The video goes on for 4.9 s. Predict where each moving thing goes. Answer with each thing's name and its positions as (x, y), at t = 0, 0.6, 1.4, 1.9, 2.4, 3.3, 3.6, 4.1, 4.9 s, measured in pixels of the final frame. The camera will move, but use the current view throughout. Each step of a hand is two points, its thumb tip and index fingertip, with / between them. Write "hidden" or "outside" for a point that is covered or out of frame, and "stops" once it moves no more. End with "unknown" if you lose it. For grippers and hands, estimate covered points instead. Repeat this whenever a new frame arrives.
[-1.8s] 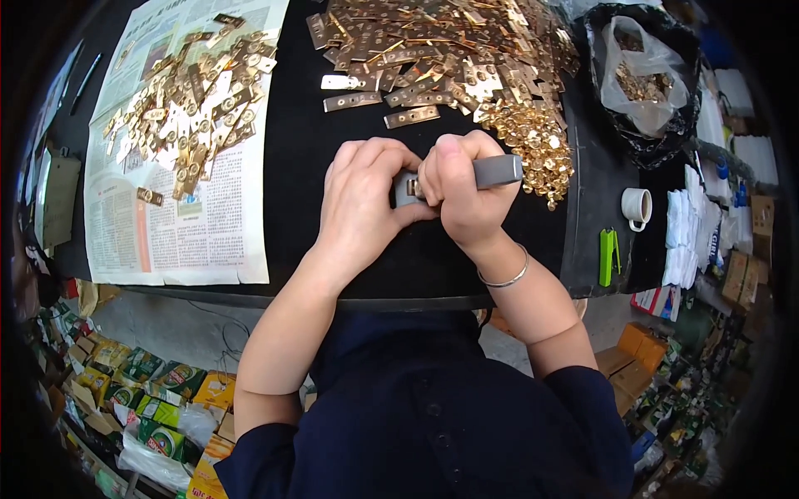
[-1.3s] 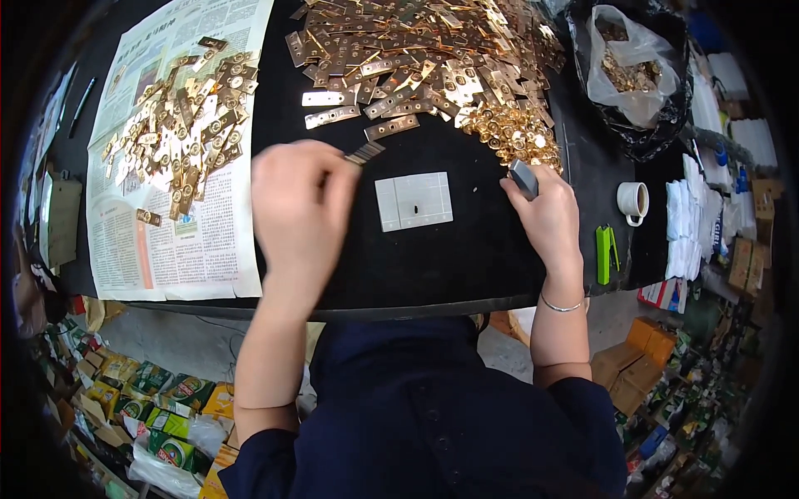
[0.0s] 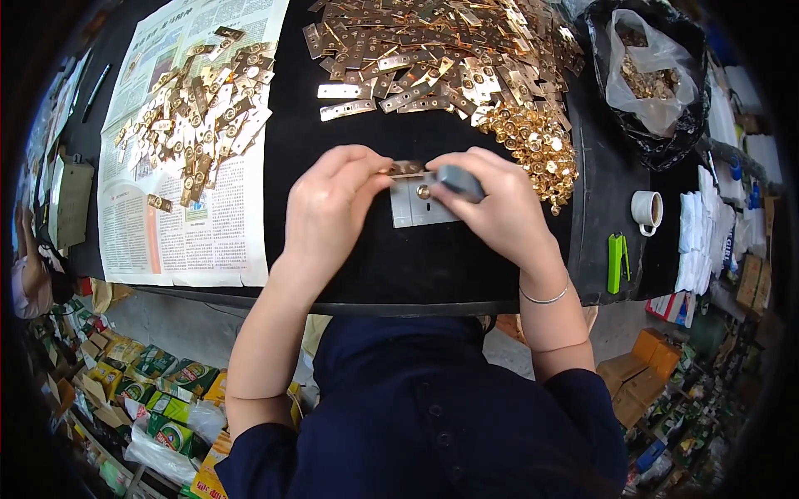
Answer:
grey metal bar tool: (457, 183) (486, 167) (474, 178) (483, 167) (437, 197) (553, 166) (557, 167) (550, 169) (461, 175)
gold metal plate with holes: (402, 170) (429, 191) (416, 191) (418, 192) (406, 194) (423, 193) (305, 126) hidden hidden
gold metal plate with holes: (347, 110) (347, 110) (347, 110) (347, 110) (347, 110) (347, 110) (347, 110) (351, 110) (370, 168)
small round gold stud: hidden hidden hidden hidden hidden hidden hidden (522, 164) (431, 178)
left hand: (382, 178)/(380, 162) (414, 201)/(415, 185) (417, 200)/(413, 184) (416, 202)/(413, 182) (415, 216)/(413, 178) (414, 205)/(403, 186) (316, 149)/(298, 150) (339, 115)/(324, 107) (364, 180)/(363, 167)
right hand: (434, 193)/(437, 174) (449, 172)/(456, 151) (433, 145)/(447, 177) (469, 122)/(471, 162) (416, 154)/(427, 192) (501, 149)/(514, 160) (533, 168)/(553, 162) (521, 176)/(537, 165) (443, 187)/(454, 172)

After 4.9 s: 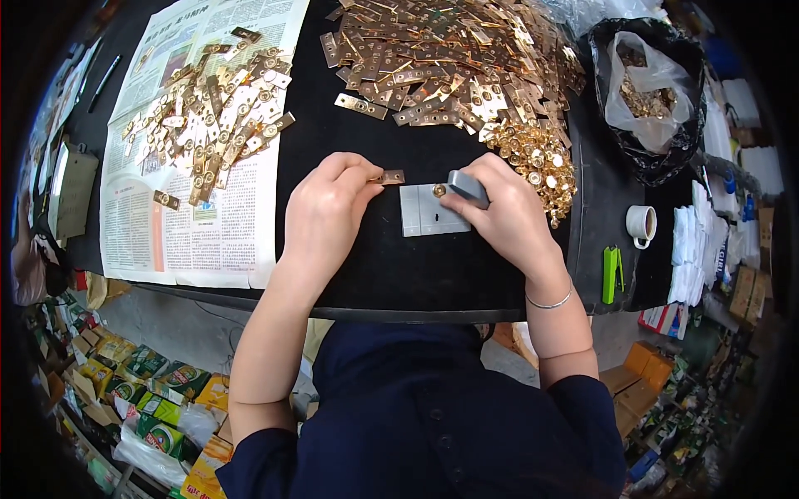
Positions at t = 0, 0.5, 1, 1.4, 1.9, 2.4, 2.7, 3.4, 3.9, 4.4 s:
grey metal bar tool: (468, 188) (463, 193) (517, 175) (533, 197) (489, 186) (487, 175) (440, 209) (481, 188) (546, 205) (487, 198)
gold metal plate with holes: (382, 178) (411, 196) (437, 200) (437, 201) (429, 201) (424, 200) (425, 201) (427, 204) (445, 206) hidden
small round gold stud: hidden hidden hidden hidden hidden hidden hidden hidden (529, 201) (451, 203)
left hand: (375, 189)/(376, 177) (400, 207)/(398, 193) (430, 205)/(432, 192) (427, 210)/(426, 196) (425, 209)/(426, 192) (424, 212)/(425, 194) (416, 225)/(419, 186) (421, 224)/(420, 188) (429, 218)/(422, 208) (266, 141)/(259, 137)
right hand: (451, 200)/(461, 185) (449, 197)/(454, 185) (477, 172)/(487, 172) (505, 160)/(505, 195) (450, 151)/(457, 185) (482, 125)/(490, 168) (425, 159)/(437, 200) (447, 155)/(454, 188) (528, 204)/(540, 204) (462, 207)/(471, 208)

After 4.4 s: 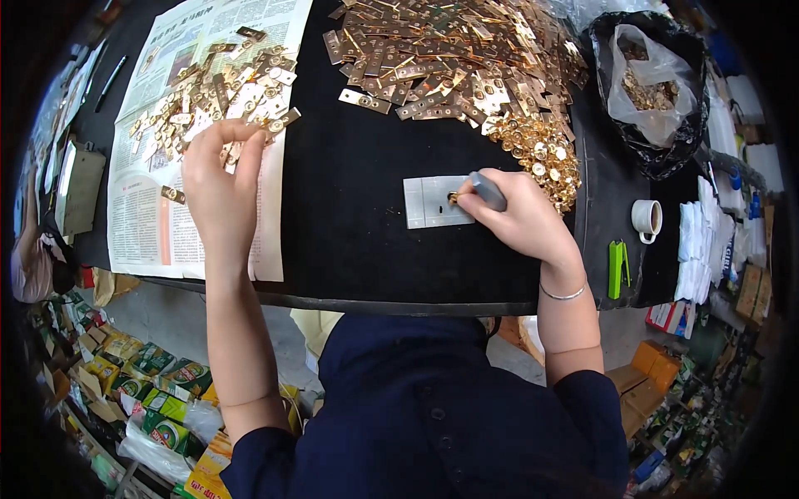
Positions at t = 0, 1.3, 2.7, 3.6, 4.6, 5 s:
grey metal bar tool: (488, 191) (450, 195) (508, 171) (530, 176) (497, 171) (454, 204)
gold metal plate with holes: (365, 101) (367, 179) (434, 196) (439, 194) (433, 197) (428, 197)
left hand: (269, 138)/(261, 134) (347, 181)/(340, 177) (429, 209)/(426, 188) (430, 201)/(428, 189) (432, 204)/(429, 190) (431, 213)/(428, 179)
right hand: (463, 200)/(472, 201) (448, 206)/(447, 188) (470, 171)/(473, 165) (493, 154)/(506, 181) (483, 133)/(489, 170) (442, 152)/(453, 193)

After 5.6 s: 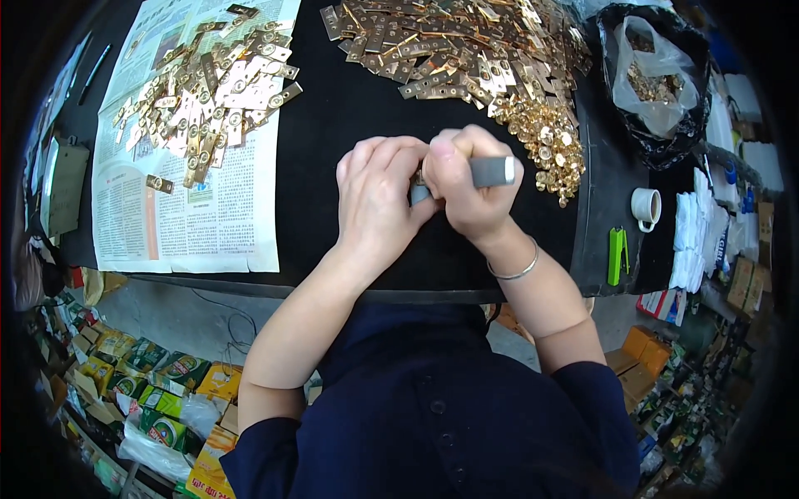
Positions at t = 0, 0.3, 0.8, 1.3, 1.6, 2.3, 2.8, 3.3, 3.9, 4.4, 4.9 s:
grey metal bar tool: (468, 177) (571, 163) (556, 193) (509, 194) (461, 177) (458, 166) (515, 145) (529, 160) (494, 164) (489, 160) (515, 162)
gold metal plate with holes: (422, 178) (437, 176) (272, 69) stops
gold metal plate with holes: hidden hidden (414, 88) (412, 85) (400, 122) (390, 151) (445, 174) (441, 176) (434, 177) (428, 177) (435, 174)
small round gold stud: hidden hidden (531, 182) (477, 183) (439, 179) hidden hidden hidden hidden hidden hidden
left hand: (432, 195)/(426, 157) (432, 192)/(427, 167) (296, 135)/(279, 134) (401, 96)/(388, 86) (381, 134)/(368, 126) (372, 162)/(372, 148) (427, 183)/(431, 166) (424, 186)/(424, 165) (426, 184)/(423, 172) (422, 197)/(421, 170) (423, 199)/(421, 163)
right hand: (435, 136)/(445, 171) (585, 116)/(569, 155) (536, 188)/(549, 192) (481, 191)/(495, 186) (450, 188)/(459, 174) (443, 174)/(454, 161) (474, 144)/(479, 138) (493, 131)/(498, 169) (455, 129)/(461, 164) (475, 114)/(473, 166) (482, 114)/(489, 156)

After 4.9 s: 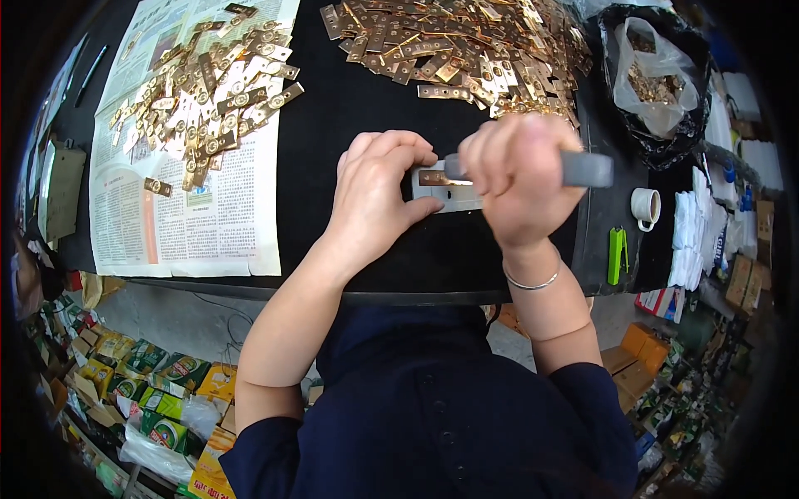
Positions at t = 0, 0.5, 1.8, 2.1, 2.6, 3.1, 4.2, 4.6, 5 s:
grey metal bar tool: (528, 168) (551, 146) hidden (538, 143) (526, 124) (558, 122) (472, 193) (463, 188) (504, 174)
gold metal plate with holes: hidden hidden hidden hidden hidden (382, 68) (384, 175) (393, 171) (433, 180)
heap of studded gold plates: (205, 96) (205, 96) (159, 107) (147, 119) (155, 116) stops
left hand: (429, 201)/(428, 164) (432, 191)/(427, 180) (221, 57)/(219, 47) (198, 77)/(194, 65) (367, 33)/(345, 16) (370, 67)/(356, 65) (376, 186)/(376, 168) (382, 182)/(380, 168) (420, 191)/(420, 173)
right hand: (497, 119)/(501, 162) (564, 102)/(554, 139) unknown

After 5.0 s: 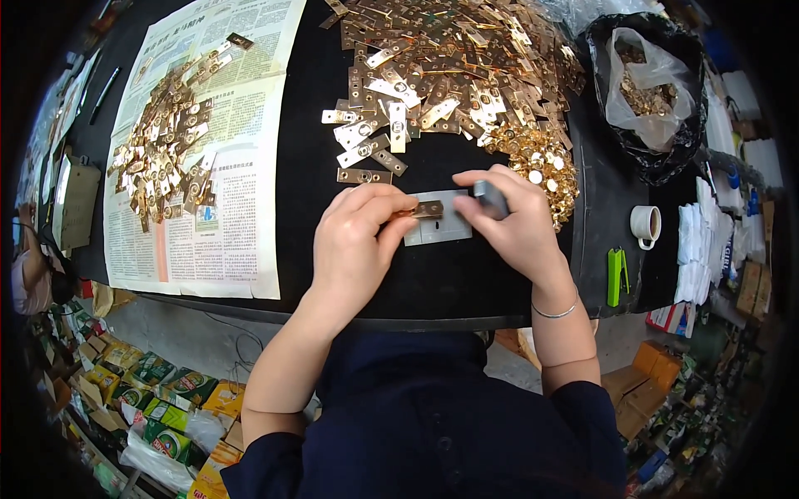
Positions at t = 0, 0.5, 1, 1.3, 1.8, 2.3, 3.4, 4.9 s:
grey metal bar tool: (489, 200) (504, 197) (526, 189) (535, 192) (502, 197) (491, 186) (478, 199) (462, 202)
gold metal plate with holes: (419, 210) (439, 206) (437, 207) (438, 207) (433, 208) (435, 211) (427, 211) (214, 149)
left hand: (408, 220)/(406, 203) (431, 220)/(433, 205) (429, 215)/(427, 201) (429, 214)/(427, 202) (424, 216)/(421, 199) (424, 222)/(423, 206) (426, 226)/(419, 193) (348, 201)/(340, 193)
right hand: (456, 207)/(456, 186) (463, 199)/(471, 179) (482, 188)/(489, 188) (493, 190)/(509, 209) (449, 171)/(467, 200) (468, 153)/(477, 184) (434, 172)/(446, 204) (443, 213)/(451, 200)

